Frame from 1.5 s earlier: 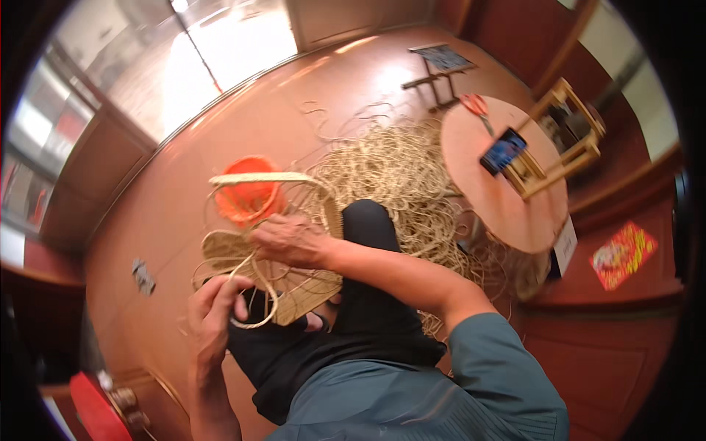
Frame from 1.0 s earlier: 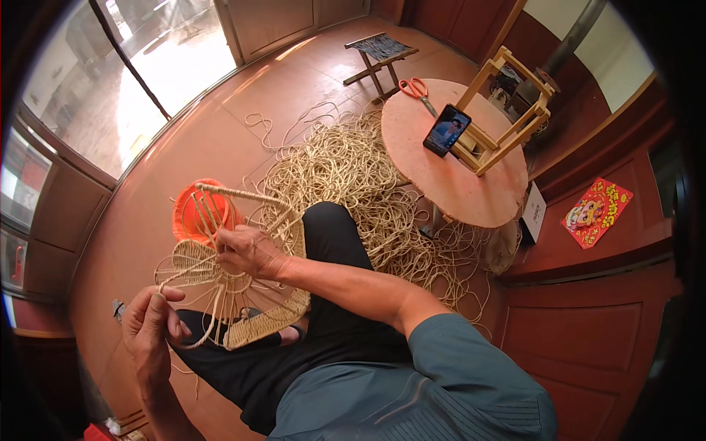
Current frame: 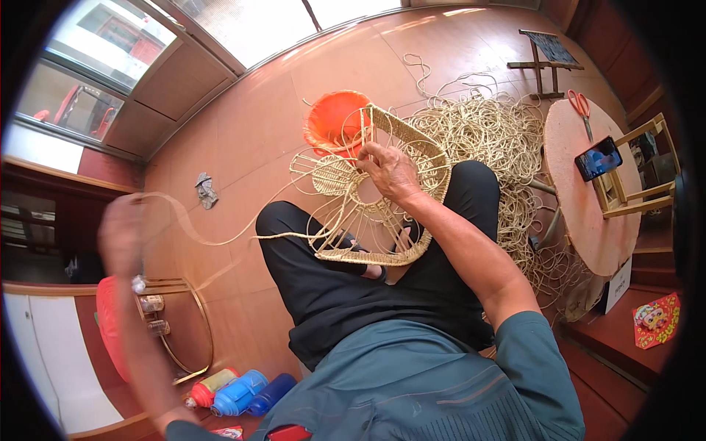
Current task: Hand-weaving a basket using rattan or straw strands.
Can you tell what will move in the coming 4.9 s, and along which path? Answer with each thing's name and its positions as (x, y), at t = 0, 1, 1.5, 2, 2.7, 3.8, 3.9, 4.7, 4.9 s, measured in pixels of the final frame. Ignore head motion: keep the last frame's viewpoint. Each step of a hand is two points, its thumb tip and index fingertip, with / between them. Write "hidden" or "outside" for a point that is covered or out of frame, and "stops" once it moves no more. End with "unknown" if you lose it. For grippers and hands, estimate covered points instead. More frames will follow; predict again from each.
long rattan weaving strand: (204, 241) (235, 255) (244, 240) (244, 242) (249, 238) (243, 290) (247, 312) (335, 229) (258, 259)
left hand: (138, 205)/(139, 197) (303, 218)/(303, 213) (299, 184)/(293, 170) (338, 117)/(338, 113) (362, 192)/(337, 157) (161, 384)/(164, 391) (145, 394)/(150, 404) (318, 252)/(317, 239) (196, 329)/(190, 314)
right hand: (359, 164)/(364, 160) (356, 172)/(359, 166) (360, 170)/(360, 163) (359, 170)/(359, 165) (360, 173)/(362, 164) (346, 172)/(354, 165) (346, 169)/(353, 163) (348, 164)/(358, 161) (347, 162)/(354, 157)

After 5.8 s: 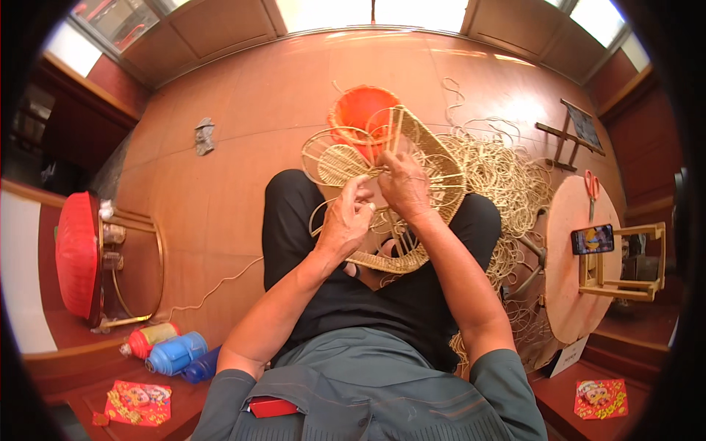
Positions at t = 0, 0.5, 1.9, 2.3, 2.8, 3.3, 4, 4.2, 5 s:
long rattan weaving strand: (331, 133) (353, 152) (201, 220) (316, 207) (239, 212) (183, 270) (230, 280) (230, 280) (211, 290)
left hand: (365, 206)/(363, 179) (375, 196)/(353, 155) (53, 267)/(58, 280) (294, 208)/(289, 186) (158, 253)/(158, 244) (252, 212)/(250, 204) (371, 202)/(358, 167) (371, 199)/(358, 165) (368, 171)/(384, 138)
right hand: (383, 173)/(381, 163) (371, 171)/(367, 164) (362, 173)/(369, 170) (369, 163)/(379, 162) (370, 162)/(374, 161) (371, 168)/(373, 165) (377, 171)/(378, 165) (375, 170)/(378, 163) (371, 169)/(377, 161)

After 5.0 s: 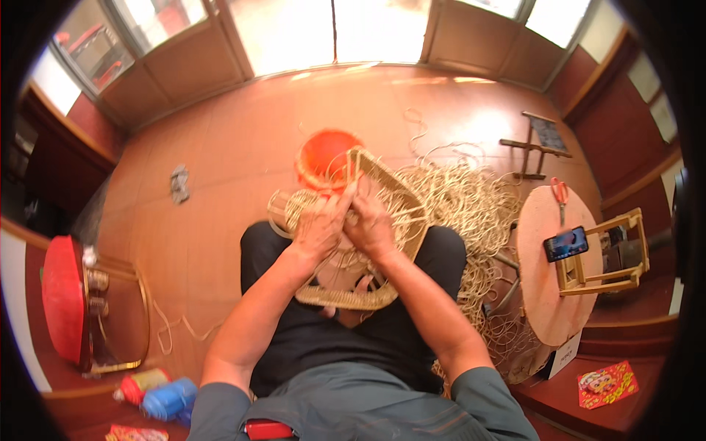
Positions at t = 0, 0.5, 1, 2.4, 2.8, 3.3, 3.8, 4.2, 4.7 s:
long rattan weaving strand: (199, 334) (205, 335) (216, 326) (177, 239) (250, 243) (230, 250) (192, 322) (168, 333) (170, 330)
left hand: (339, 214)/(353, 181) (334, 222)/(336, 186) (356, 230)/(338, 194) (24, 256)/(26, 254) (210, 250)/(209, 238) (149, 280)/(149, 274) (289, 215)/(291, 198) (331, 197)/(328, 191) (339, 183)/(337, 179)

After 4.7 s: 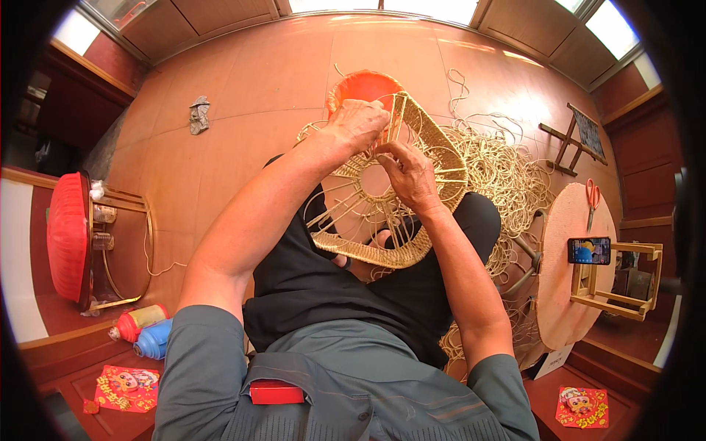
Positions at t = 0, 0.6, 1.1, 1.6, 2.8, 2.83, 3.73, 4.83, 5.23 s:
long rattan weaving strand: (171, 268) (217, 258) (217, 260) (218, 258) (191, 193) (199, 195) (186, 252) (238, 260) (240, 260)
left hand: (375, 128)/(373, 123) (372, 189)/(362, 150) (377, 193)/(361, 152) (382, 178)/(370, 148) (44, 192)/(38, 197) (62, 181)/(57, 183) (95, 222)/(93, 220) (325, 127)/(330, 124) (329, 132)/(335, 124)

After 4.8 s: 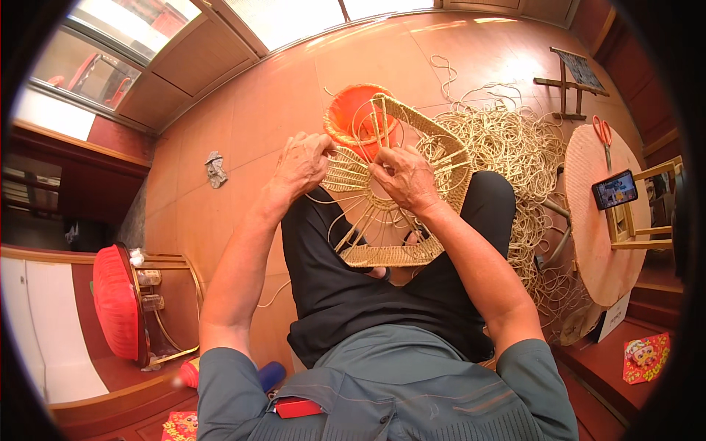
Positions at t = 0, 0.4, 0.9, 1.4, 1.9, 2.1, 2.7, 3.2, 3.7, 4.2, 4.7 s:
long rattan weaving strand: (276, 292) (276, 291) (309, 201) (285, 163) (277, 163) (278, 268) (344, 201) (300, 187) (302, 188) (336, 219) (321, 213)
left hand: (322, 152)/(327, 149) (325, 157)/(329, 148) (361, 224)/(359, 218) (315, 169)/(311, 170) (316, 173)/(320, 168) (318, 172)/(320, 166) (373, 240)/(370, 236) (322, 206)/(327, 200) (339, 209)/(334, 207) (363, 250)/(366, 241) (347, 242)/(349, 236)
right hand: (374, 166)/(382, 165) (373, 166)/(382, 166) (372, 172)/(381, 168) (366, 176)/(381, 169) (365, 176)/(381, 169) (366, 175)/(381, 168) (366, 185)/(381, 168) (364, 190)/(381, 168) (365, 189)/(378, 165) (368, 201)/(379, 167) (367, 201)/(378, 164)

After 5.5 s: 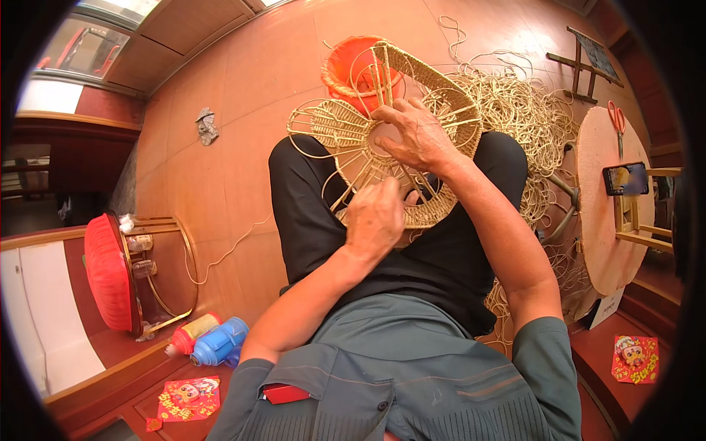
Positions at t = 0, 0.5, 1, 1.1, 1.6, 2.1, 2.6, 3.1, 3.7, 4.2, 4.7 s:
woven rattan basket frame: (388, 141) (389, 140) (388, 140) (388, 142) (389, 143) (388, 141) (395, 136) (373, 139) (380, 161) stops
long rattan weaving strand: (329, 182) (330, 184) (383, 191) (389, 197) (240, 232) stops
left hand: (398, 193)/(393, 195) (391, 223)/(394, 201) (395, 220)/(401, 218) (403, 227)/(411, 221) (369, 221)/(369, 219) (385, 214)/(376, 216) (384, 200)/(377, 195) (293, 128)/(285, 125) (364, 234)/(360, 225) (363, 237)/(362, 235) (363, 234)/(361, 234)
right hand: (379, 143)/(378, 116) (374, 156)/(379, 115) (380, 140)/(377, 119) (381, 138)/(378, 117) (383, 135)/(382, 131) (393, 114)/(378, 95) (382, 108)/(375, 98) (387, 109)/(402, 92) (397, 139)/(412, 128) (400, 142)/(415, 131) (386, 174)/(395, 155)

